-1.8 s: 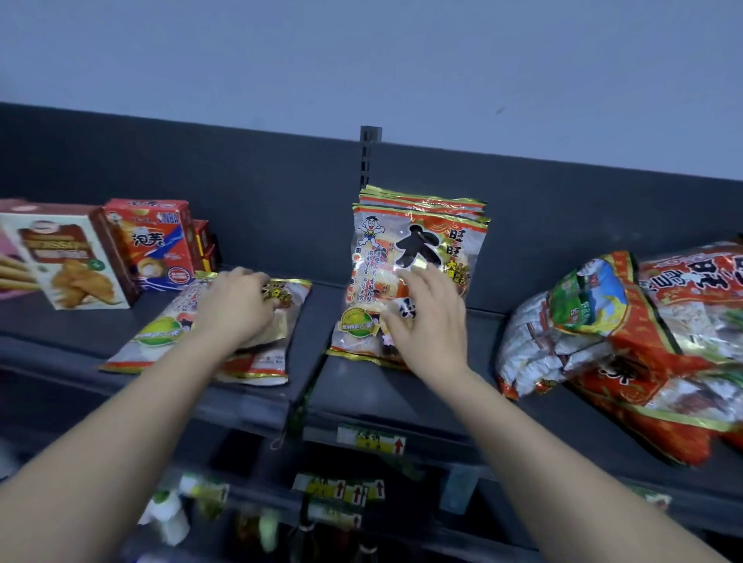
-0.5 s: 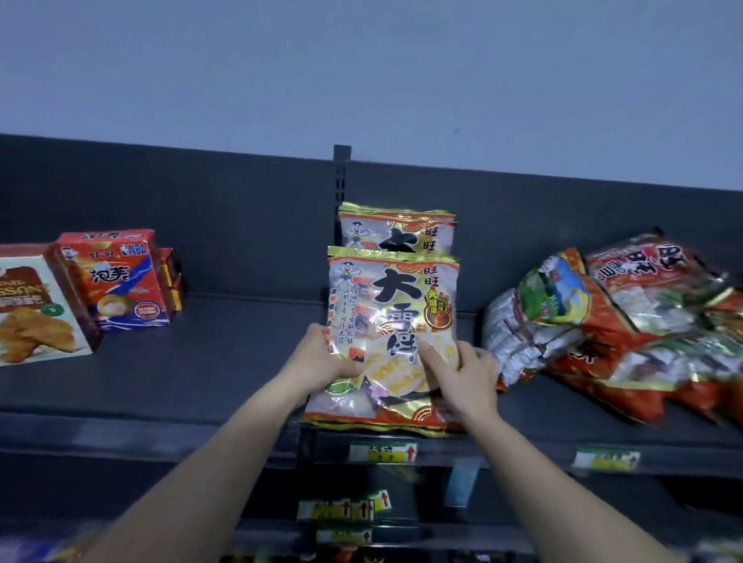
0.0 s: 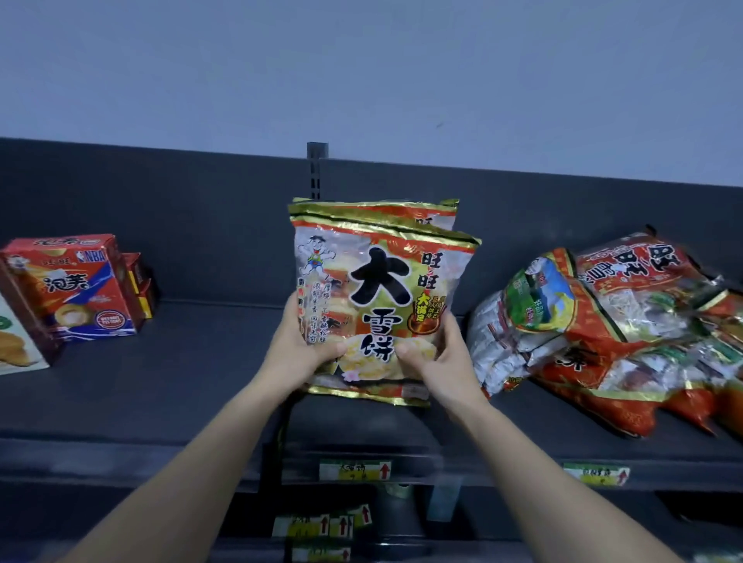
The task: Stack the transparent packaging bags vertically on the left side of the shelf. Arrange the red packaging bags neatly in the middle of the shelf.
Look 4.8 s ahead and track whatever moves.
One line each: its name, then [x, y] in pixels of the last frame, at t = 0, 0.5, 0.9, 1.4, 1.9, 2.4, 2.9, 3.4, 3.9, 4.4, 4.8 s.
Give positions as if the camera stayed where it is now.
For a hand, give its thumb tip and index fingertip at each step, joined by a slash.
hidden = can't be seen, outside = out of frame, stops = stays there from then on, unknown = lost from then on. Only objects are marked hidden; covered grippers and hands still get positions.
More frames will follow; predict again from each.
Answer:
clear bags of large rice crackers: [377, 304] [367, 310] [366, 315] [366, 322] [365, 325] [368, 327] stops
large red rice cracker bag: [536, 319] [536, 319] [536, 319] [536, 319] [536, 319] [536, 319] [536, 319] [536, 319] [536, 319] [552, 320] [541, 311]
large red rice cracker bag: [633, 290] [633, 290] [633, 290] [633, 290] [633, 290] [633, 290] [633, 290] [633, 290] [633, 290] [642, 294] [615, 296]
left hand: [347, 345]/[319, 293] [341, 371]/[324, 322] [331, 382]/[320, 340] [333, 377]/[310, 309] [312, 371]/[293, 290] [303, 365]/[306, 291] [314, 362]/[315, 298] [333, 357]/[346, 302] [441, 336]/[455, 299] [569, 363]/[556, 292] [554, 288]/[553, 267]
right hand: [396, 350]/[419, 311] [385, 362]/[409, 317] [379, 369]/[409, 326] [392, 381]/[425, 344] [400, 391]/[440, 338] [429, 382]/[418, 312] [424, 385]/[433, 327] [431, 394]/[442, 349] [538, 350]/[531, 319] [629, 340]/[655, 299] [624, 277]/[688, 249]

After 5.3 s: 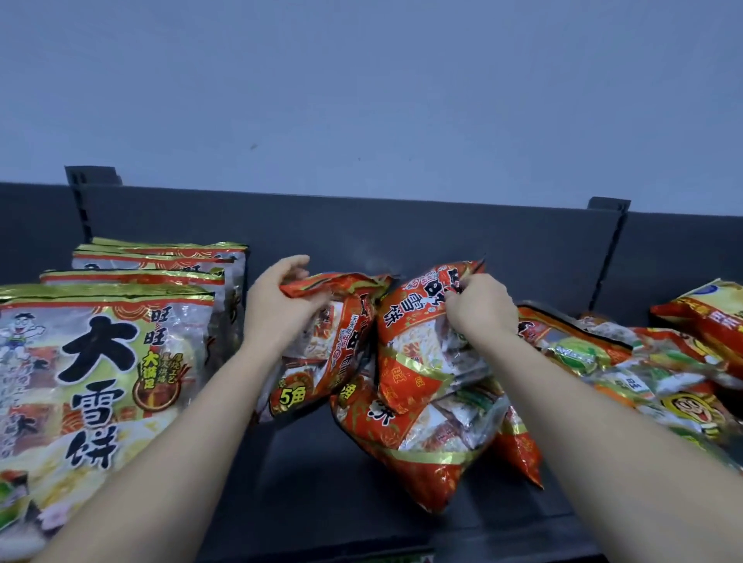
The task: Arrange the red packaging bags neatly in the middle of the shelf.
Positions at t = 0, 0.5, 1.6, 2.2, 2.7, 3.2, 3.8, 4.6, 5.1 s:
large red rice cracker bag: [323, 342] [299, 345] [319, 391] [345, 328] [316, 333] [302, 283] stops
large red rice cracker bag: [430, 334] [421, 299] [412, 286] [464, 246] [439, 274] [445, 268] [464, 264] [451, 367] [447, 382]
large red rice cracker bag: [420, 435] [420, 435] [420, 435] [420, 435] [420, 435] [443, 421] [437, 418] [326, 380] [319, 383]
left hand: [330, 292]/[316, 264] [284, 271]/[281, 237] [339, 284]/[332, 251] [291, 278]/[314, 271] [298, 304]/[319, 293] [419, 348]/[407, 332] [408, 351]/[369, 322] [352, 370]/[325, 287] [356, 440]/[328, 325]
right hand: [454, 290]/[459, 295] [438, 284]/[419, 274] [458, 280]/[480, 255] [509, 254]/[526, 236] [482, 268]/[496, 250] [497, 263]/[509, 241] [516, 264]/[530, 244] [453, 288]/[503, 235] [484, 336]/[472, 337]

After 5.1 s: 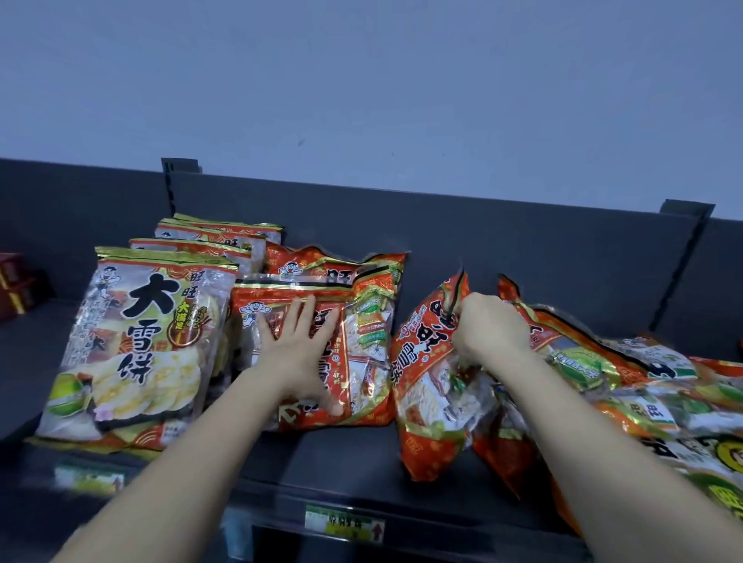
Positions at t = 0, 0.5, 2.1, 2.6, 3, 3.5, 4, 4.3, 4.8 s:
large red rice cracker bag: [441, 374] [447, 361] [479, 373] [477, 373] [472, 367] [469, 361] stops
large red rice cracker bag: [316, 351] [303, 341] [316, 345] stops
large red rice cracker bag: [557, 371] [557, 371] [461, 302] [455, 300] [417, 276] stops
left hand: [341, 408]/[334, 301] [365, 367]/[352, 282] [460, 325]/[448, 309] [462, 321]/[459, 301] [462, 321]/[449, 292] [466, 400]/[456, 303] [418, 339]/[370, 286] [382, 377]/[347, 313] [367, 425]/[335, 327]
right hand: [476, 331]/[465, 330] [457, 312]/[439, 305] [520, 319]/[515, 325] [504, 295]/[501, 283] [516, 378]/[511, 307] [502, 364]/[508, 316] [470, 346]/[481, 280] [472, 348]/[475, 309] [470, 368]/[464, 273]

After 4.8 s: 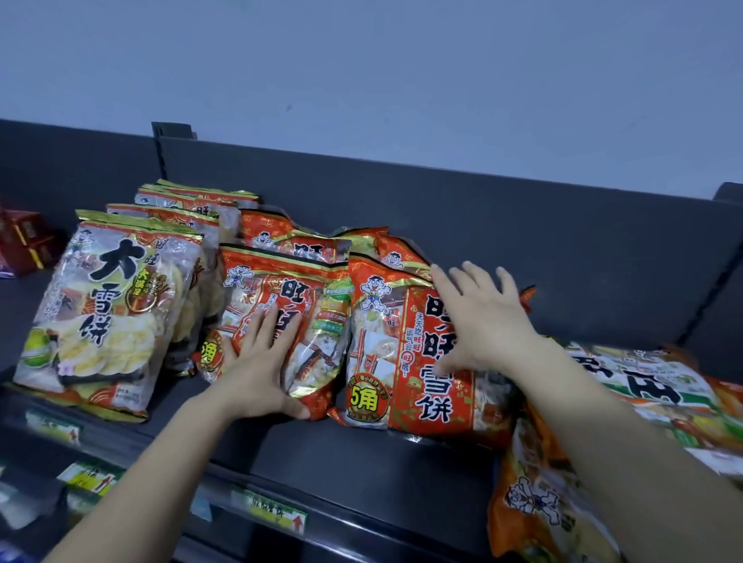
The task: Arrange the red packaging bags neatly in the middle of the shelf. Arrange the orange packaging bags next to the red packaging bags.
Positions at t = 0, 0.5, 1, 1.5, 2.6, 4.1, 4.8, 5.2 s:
large red rice cracker bag: [432, 354] [429, 348] [432, 351] [450, 357] stops
orange and white senbei bag: [633, 395] [633, 395] [633, 395] [609, 406] [723, 368] [595, 329] [611, 326] [631, 307]
orange and white senbei bag: [575, 499] [575, 499] [575, 499] [575, 499] [595, 515] [633, 493] [618, 409] [611, 408]
left hand: [316, 412]/[298, 307] [320, 404]/[294, 307] [349, 370]/[302, 289] [548, 367]/[542, 318] [660, 436]/[558, 380] [617, 398]/[634, 415] [615, 347]/[629, 359] [609, 382]/[592, 326]
right hand: [430, 367]/[438, 259] [412, 363]/[447, 261] [417, 379]/[444, 265] [606, 396]/[642, 344] outside [680, 361]/[711, 309] [719, 338]/[703, 357] [674, 393]/[705, 393]

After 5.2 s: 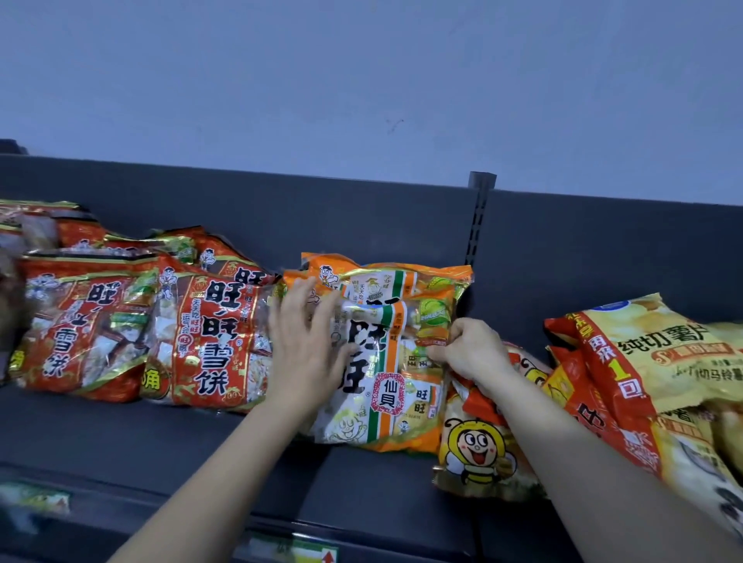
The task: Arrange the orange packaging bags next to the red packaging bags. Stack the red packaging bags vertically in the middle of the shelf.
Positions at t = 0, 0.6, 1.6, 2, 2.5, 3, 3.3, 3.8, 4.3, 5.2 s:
large red rice cracker bag: [215, 337] [215, 337] [223, 335] [225, 339] [237, 336] [228, 334] stops
orange and white senbei bag: [366, 366] [391, 356] [382, 352] stops
red mini bun pouch with cow mascot: [639, 441] [639, 441] [639, 441] [639, 441] [639, 441] [639, 441] [639, 441] [652, 436] [689, 438] [692, 464]
red mini bun pouch with bee mascot: [528, 374] [528, 374] [528, 374] [528, 374] [528, 374] [528, 374] [536, 382] [550, 398] [549, 399] [559, 412]
left hand: [355, 342]/[334, 296] [376, 396]/[316, 313] [272, 396]/[259, 320] [278, 402]/[240, 325] [282, 404]/[249, 327] [292, 367]/[279, 330] [414, 374]/[408, 335] [551, 370]/[504, 360] [563, 376]/[526, 385] [619, 353]/[584, 386]
right hand: [422, 348]/[444, 345] [418, 352]/[455, 332] [416, 367]/[454, 340] [397, 374]/[438, 287] [400, 401]/[411, 311] [423, 388]/[429, 338] [508, 392]/[519, 350] [615, 428]/[595, 380] [653, 419]/[653, 405] [713, 427]/[719, 393]

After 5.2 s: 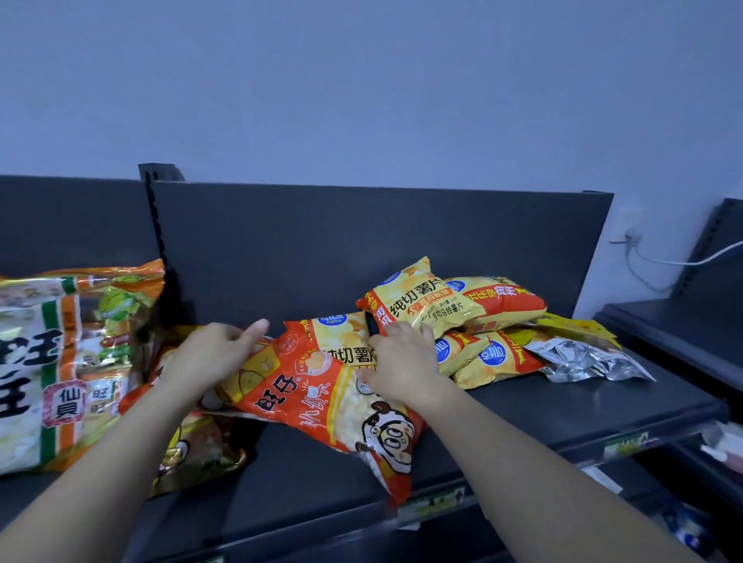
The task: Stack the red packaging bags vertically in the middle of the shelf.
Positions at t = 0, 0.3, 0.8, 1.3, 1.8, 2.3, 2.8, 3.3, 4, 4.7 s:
red mini bun pouch with cow mascot: [325, 400] [328, 390] [331, 333] [323, 321] [317, 315] [306, 328] [315, 372] [295, 380] [329, 384] [312, 412]
red mini bun pouch with bee mascot: [238, 389] [238, 389] [238, 389] [244, 381] [238, 335] [233, 331] [278, 348] [270, 348] [277, 349] [258, 362]
red mini bun pouch with cow mascot: [163, 377] [163, 377] [163, 377] [163, 377] [163, 377] [163, 377] [163, 377] [163, 377] [216, 347] [250, 300]
left hand: [269, 322]/[253, 358] [270, 327]/[261, 332] [305, 256]/[305, 265] [252, 344]/[227, 351] [221, 312]/[197, 280] [243, 342]/[240, 303] [295, 336]/[279, 307] [262, 313]/[261, 301] [221, 365]/[208, 347] [239, 402]/[233, 361]
right hand: [353, 365]/[370, 336] [377, 348]/[384, 330] [340, 334]/[351, 319] [339, 312]/[347, 321] [332, 300]/[329, 303] [319, 319]/[318, 314] [311, 289]/[369, 242] [303, 300]/[325, 290] [328, 304]/[330, 302] [296, 296]/[319, 306]

